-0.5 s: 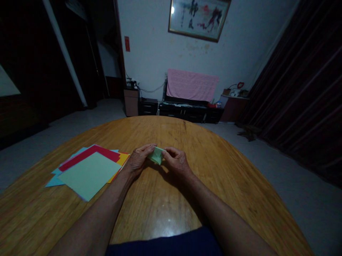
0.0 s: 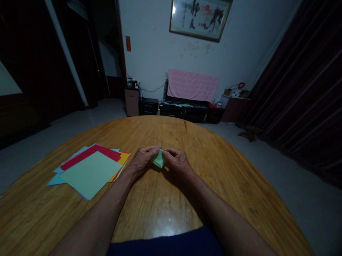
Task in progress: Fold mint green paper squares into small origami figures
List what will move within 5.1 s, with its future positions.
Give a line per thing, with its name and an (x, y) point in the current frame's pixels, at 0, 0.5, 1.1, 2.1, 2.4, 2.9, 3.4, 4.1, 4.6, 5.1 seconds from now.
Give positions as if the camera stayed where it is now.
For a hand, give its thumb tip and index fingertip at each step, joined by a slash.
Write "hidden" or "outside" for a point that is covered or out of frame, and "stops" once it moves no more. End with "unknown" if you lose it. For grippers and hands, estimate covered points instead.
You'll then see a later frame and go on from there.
folded mint green paper: (158, 159) (162, 162) (164, 160) (163, 169) (164, 169) (163, 172) (155, 168) (157, 168) (157, 169) (157, 166)
left hand: (160, 150)/(161, 148) (162, 152)/(164, 154) (161, 154)/(162, 157) (161, 164)/(160, 165) (162, 167)/(162, 170) (161, 170)/(161, 170) (154, 170)/(154, 167) (154, 170)/(154, 165) (155, 171)/(154, 164) (153, 172)/(156, 167)
right hand: (164, 152)/(161, 154) (165, 150)/(162, 150) (167, 148)/(166, 151) (164, 160)/(164, 158) (165, 160)/(163, 159) (162, 159)/(160, 160) (161, 163)/(158, 164) (163, 163)/(163, 162) stops

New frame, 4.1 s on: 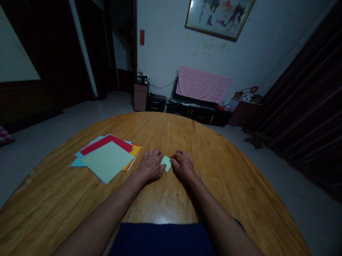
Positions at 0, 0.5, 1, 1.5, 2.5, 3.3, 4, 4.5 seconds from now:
left hand: (164, 164)/(163, 160) (165, 165)/(164, 159) (163, 166)/(165, 162) (164, 163)/(164, 167) (161, 159)/(165, 155) (159, 162)/(164, 163) (159, 159)/(164, 159) (160, 159)/(163, 161)
right hand: (172, 159)/(172, 158) (173, 159)/(172, 159) (174, 159)/(173, 159) (172, 161)/(168, 162) (171, 161)/(170, 164) (169, 164)/(169, 166) (173, 164)/(168, 162) (175, 163)/(172, 162)

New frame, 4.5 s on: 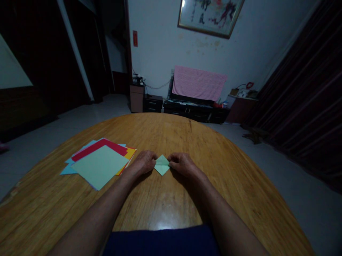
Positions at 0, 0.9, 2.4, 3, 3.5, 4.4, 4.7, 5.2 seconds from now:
folded mint green paper: (162, 165) (161, 167) (162, 162) (162, 158) (165, 155) (165, 154) (164, 157) (161, 161)
left hand: (155, 160)/(159, 163) (155, 162)/(156, 163) (162, 157)/(164, 159) (160, 156)/(161, 159) (160, 154)/(161, 148) (161, 150)/(161, 144) (162, 152)/(161, 145) (164, 151)/(163, 150)
right hand: (171, 164)/(167, 163) (167, 165)/(168, 166) (164, 154)/(163, 155) (166, 151)/(165, 151) (171, 147)/(170, 148) (170, 146)/(170, 148) (169, 148)/(167, 149) (164, 152)/(161, 151)

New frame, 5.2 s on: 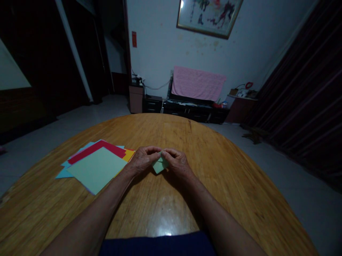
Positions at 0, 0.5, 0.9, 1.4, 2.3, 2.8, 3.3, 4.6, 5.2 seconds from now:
folded mint green paper: (160, 164) (157, 162) (157, 158) (157, 159) (156, 158) (156, 160) (156, 157) (162, 158) (166, 150)
left hand: (163, 153)/(163, 152) (160, 152)/(159, 154) (158, 150)/(157, 152) (157, 150)/(156, 151) (155, 148)/(155, 149) (158, 150)/(157, 151) (162, 157)/(161, 150) (157, 159)/(156, 158) (162, 155)/(161, 152)
right hand: (163, 154)/(161, 153) (160, 157)/(160, 153) (160, 157)/(159, 157) (161, 156)/(159, 157) (162, 157)/(158, 157) (162, 156)/(159, 159) (162, 155)/(161, 158) (167, 150)/(168, 146) (167, 152)/(167, 149)

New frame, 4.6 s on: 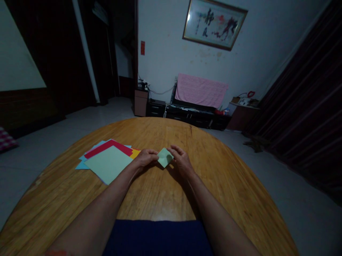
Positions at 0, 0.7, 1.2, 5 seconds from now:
folded mint green paper: (165, 157) (169, 151) (168, 154) (163, 157)
left hand: (160, 159)/(160, 157) (165, 155)/(164, 152) (165, 157)/(167, 155) (164, 157)/(164, 156)

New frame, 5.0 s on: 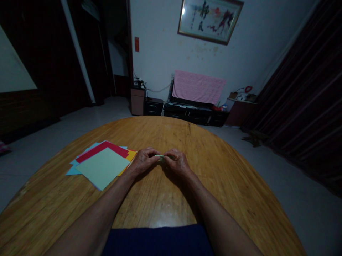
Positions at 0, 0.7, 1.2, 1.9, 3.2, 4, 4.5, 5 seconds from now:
folded mint green paper: (160, 158) (161, 158) (161, 153) (165, 150) (164, 154) (164, 156) (166, 157) (166, 159)
left hand: (161, 157)/(162, 157) (160, 157)/(161, 156) (159, 156)/(160, 155) (160, 155)/(160, 150) (160, 153)/(158, 150) (160, 157)/(160, 151) (162, 157)/(162, 156) (161, 158)/(162, 156)

